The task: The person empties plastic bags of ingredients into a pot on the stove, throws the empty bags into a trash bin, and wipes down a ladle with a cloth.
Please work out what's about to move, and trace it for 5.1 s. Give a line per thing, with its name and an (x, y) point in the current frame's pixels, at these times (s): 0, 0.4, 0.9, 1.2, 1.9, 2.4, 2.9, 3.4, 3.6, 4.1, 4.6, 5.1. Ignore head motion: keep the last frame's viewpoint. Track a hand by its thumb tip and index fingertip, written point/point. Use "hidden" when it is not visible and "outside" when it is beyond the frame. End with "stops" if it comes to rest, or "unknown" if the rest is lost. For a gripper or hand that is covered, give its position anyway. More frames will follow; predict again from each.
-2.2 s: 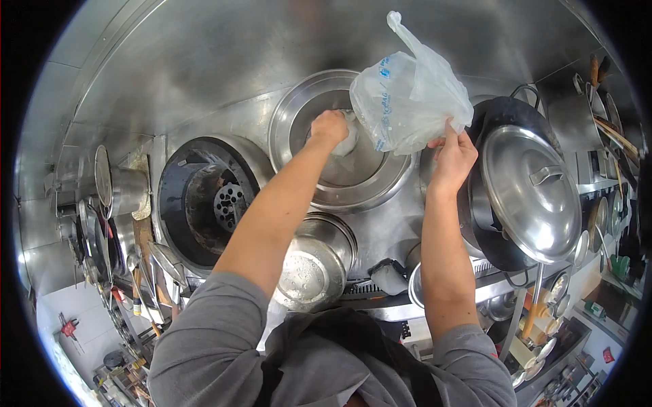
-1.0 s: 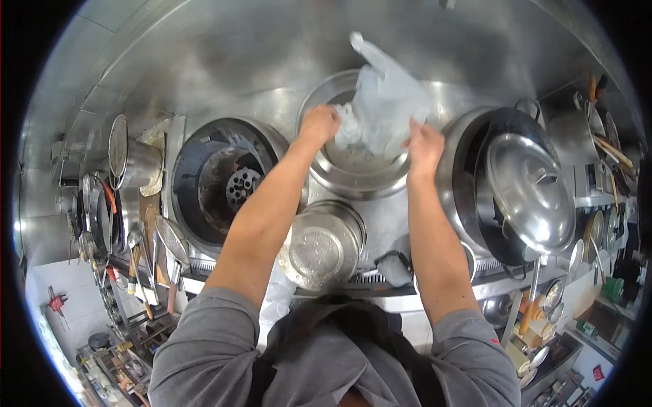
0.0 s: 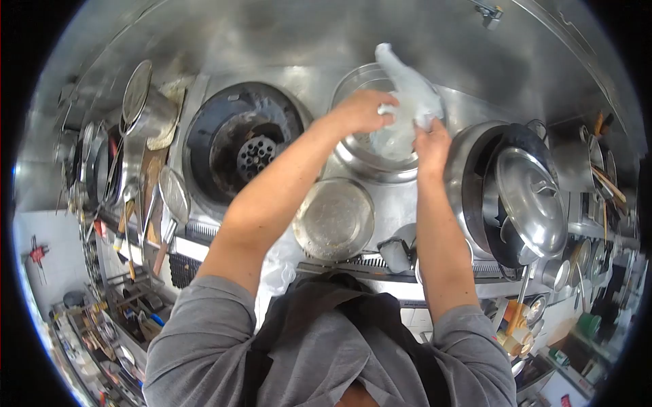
thin plastic bag with blue print: (410, 107) (410, 122) (411, 125) (425, 137) (438, 208) (421, 209) (406, 214) stops
large translucent white plastic bag: (279, 267) (279, 267) (279, 267) (279, 267) (279, 267) (279, 267) (270, 252) (246, 272) (242, 262) (356, 143) (404, 92) (396, 91)
left hand: (393, 119)/(395, 104) (223, 176)/(225, 152) (208, 230)/(206, 208) (212, 230)/(211, 208) (223, 226)/(221, 204) (235, 240)/(228, 215) (238, 264)/(223, 239) (207, 273)/(199, 237) (152, 241)/(161, 217) (286, 136)/(300, 146) (344, 57)/(345, 55) (395, 42)/(390, 34)
right hand: (415, 125)/(422, 123) (423, 131)/(427, 131) (430, 137)/(432, 136) (437, 154)/(442, 152) (453, 239)/(455, 238) (423, 229)/(428, 229) (300, 250)/(310, 224) (225, 251)/(217, 238) (198, 240)/(191, 233) (287, 95)/(257, 90) (453, 90)/(442, 71) (428, 107)/(440, 86)

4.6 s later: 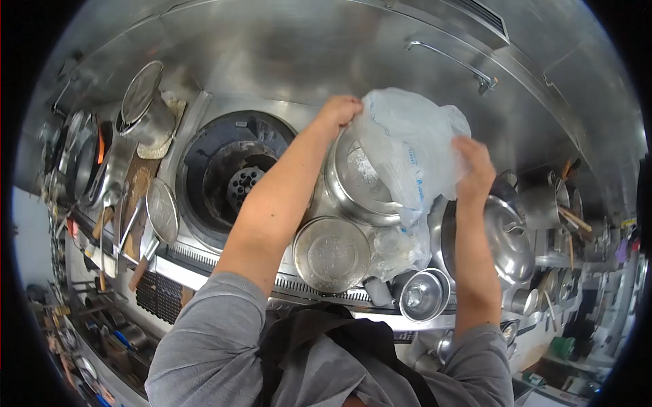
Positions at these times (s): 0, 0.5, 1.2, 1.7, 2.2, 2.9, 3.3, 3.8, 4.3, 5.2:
thin plastic bag with blue print: (400, 247) (400, 247) (400, 247) (400, 247) (398, 247) (427, 247) (455, 233) (481, 240) (558, 211) (362, 176)
large translucent white plastic bag: (410, 148) (404, 146) (410, 146) (359, 141) (369, 169) (372, 177) (356, 194) (345, 175) (392, 167) (355, 139)
left hand: (365, 109)/(365, 108) (413, 106)/(409, 97) (403, 125)/(402, 118) (288, 109)/(291, 106) (362, 151)/(357, 127) (346, 178)/(353, 175) (330, 217)/(330, 193) (383, 137)/(377, 126) (404, 102)/(400, 89) (371, 91)/(354, 81)
right hand: (459, 154)/(455, 140) (431, 163)/(443, 146) (441, 216)/(461, 203) (397, 252)/(429, 232) (405, 256)/(415, 235) (429, 255)/(446, 240) (452, 241)/(469, 228) (474, 248)/(491, 235) (548, 212)/(569, 202) (377, 177)/(377, 144)

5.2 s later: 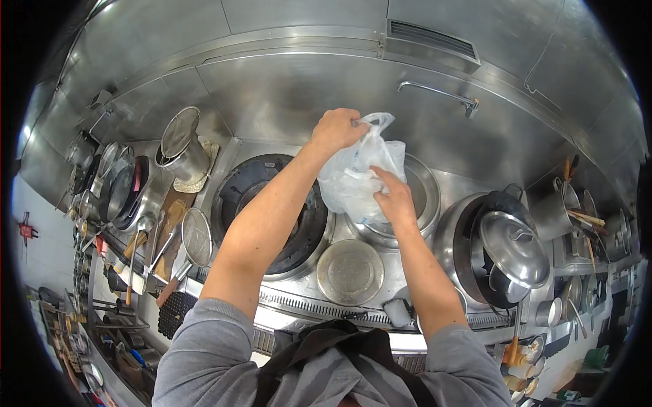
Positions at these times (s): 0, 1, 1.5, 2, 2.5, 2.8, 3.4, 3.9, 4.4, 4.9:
thin plastic bag with blue print: (363, 186) (347, 207) hidden hidden hidden hidden hidden hidden hidden hidden
large translucent white plastic bag: (361, 166) (361, 185) (339, 326) outside outside outside hidden hidden hidden outside
left hand: (367, 126)/(355, 121) (366, 133)/(363, 130) (352, 324)/(365, 302) outside outside outside unknown
right hand: (379, 193)/(376, 166) (363, 231)/(371, 229) (384, 333)/(375, 335) outside outside outside unknown

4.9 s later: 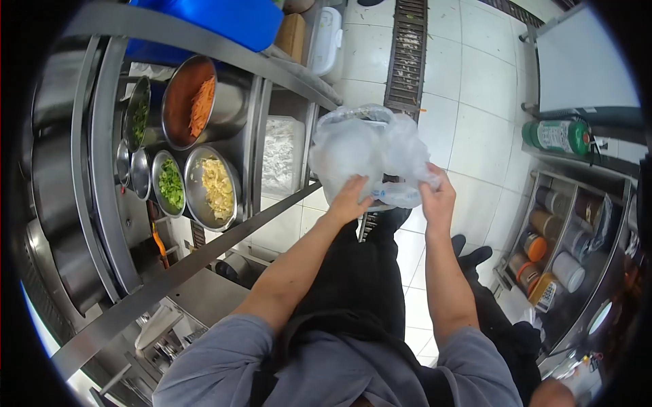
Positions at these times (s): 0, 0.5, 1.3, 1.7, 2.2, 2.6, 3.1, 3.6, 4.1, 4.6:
large translucent white plastic bag: (351, 158) (341, 149) (360, 150) (360, 149) (359, 158) (359, 158) hidden hidden hidden hidden
left hand: (370, 196)/(362, 174) (342, 181)/(344, 164) (359, 156)/(354, 155) (356, 161)/(356, 152) (327, 166)/(326, 158) (328, 146)/(323, 148) (324, 241)/(327, 224) (236, 296)/(240, 294) (159, 269)/(164, 266) (139, 272)/(145, 270)
right hand: (421, 183)/(423, 168) (353, 197)/(349, 183) (425, 238)/(429, 231) (419, 262)/(420, 264) (456, 265)/(455, 265) (447, 309)/(448, 308) (443, 234)/(445, 232) (300, 229)/(305, 223) (195, 236)/(197, 230) (134, 220)/(135, 216)

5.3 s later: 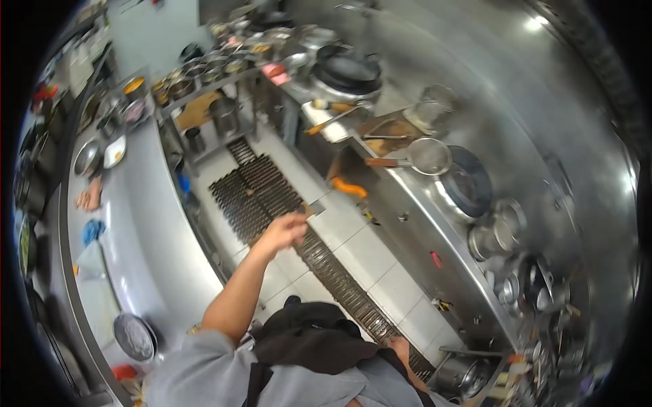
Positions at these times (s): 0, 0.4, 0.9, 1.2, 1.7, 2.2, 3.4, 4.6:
steel ladle with wooden handle: (339, 117) (339, 117) (339, 117) (339, 117) (339, 117) (339, 117) (362, 89) (315, 30)
left hand: (305, 230)/(307, 222) (261, 220)/(258, 221) (255, 268)/(257, 270) (217, 234)/(217, 235) (226, 110)/(224, 110) (247, 89)/(246, 92) (270, 57)/(270, 62) (312, 40)/(312, 42)
right hand: (387, 339)/(388, 342) (393, 274)/(394, 279) (338, 161)/(342, 168) (311, 136)/(313, 140) (306, 102)/(308, 105) (314, 76)/(315, 80) (338, 98)/(338, 99) (309, 26)/(310, 29)

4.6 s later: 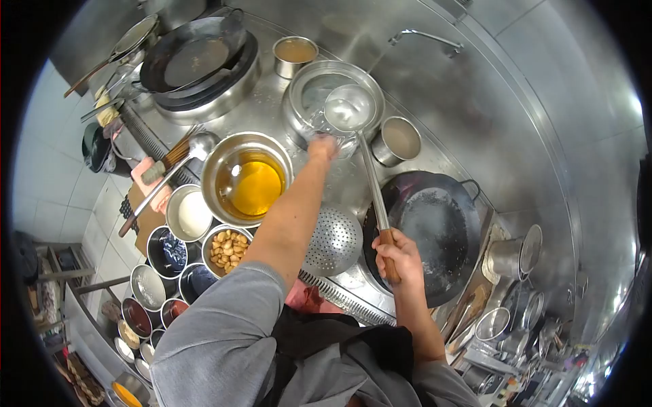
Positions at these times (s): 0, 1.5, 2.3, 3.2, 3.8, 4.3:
steel ladle with wooden handle: (370, 178) (350, 155) (375, 147) (369, 144) (347, 163) (354, 132)
left hand: (335, 140)/(332, 139) (318, 137)/(315, 137) (333, 144)/(334, 147) (326, 137)/(329, 139) (324, 103)/(325, 104) (351, 58)/(353, 55)
right hand: (382, 248)/(377, 236) (353, 197)/(354, 195) (379, 219)/(383, 207) (369, 206)/(376, 195) (365, 226)/(354, 212) (379, 81)/(368, 85)

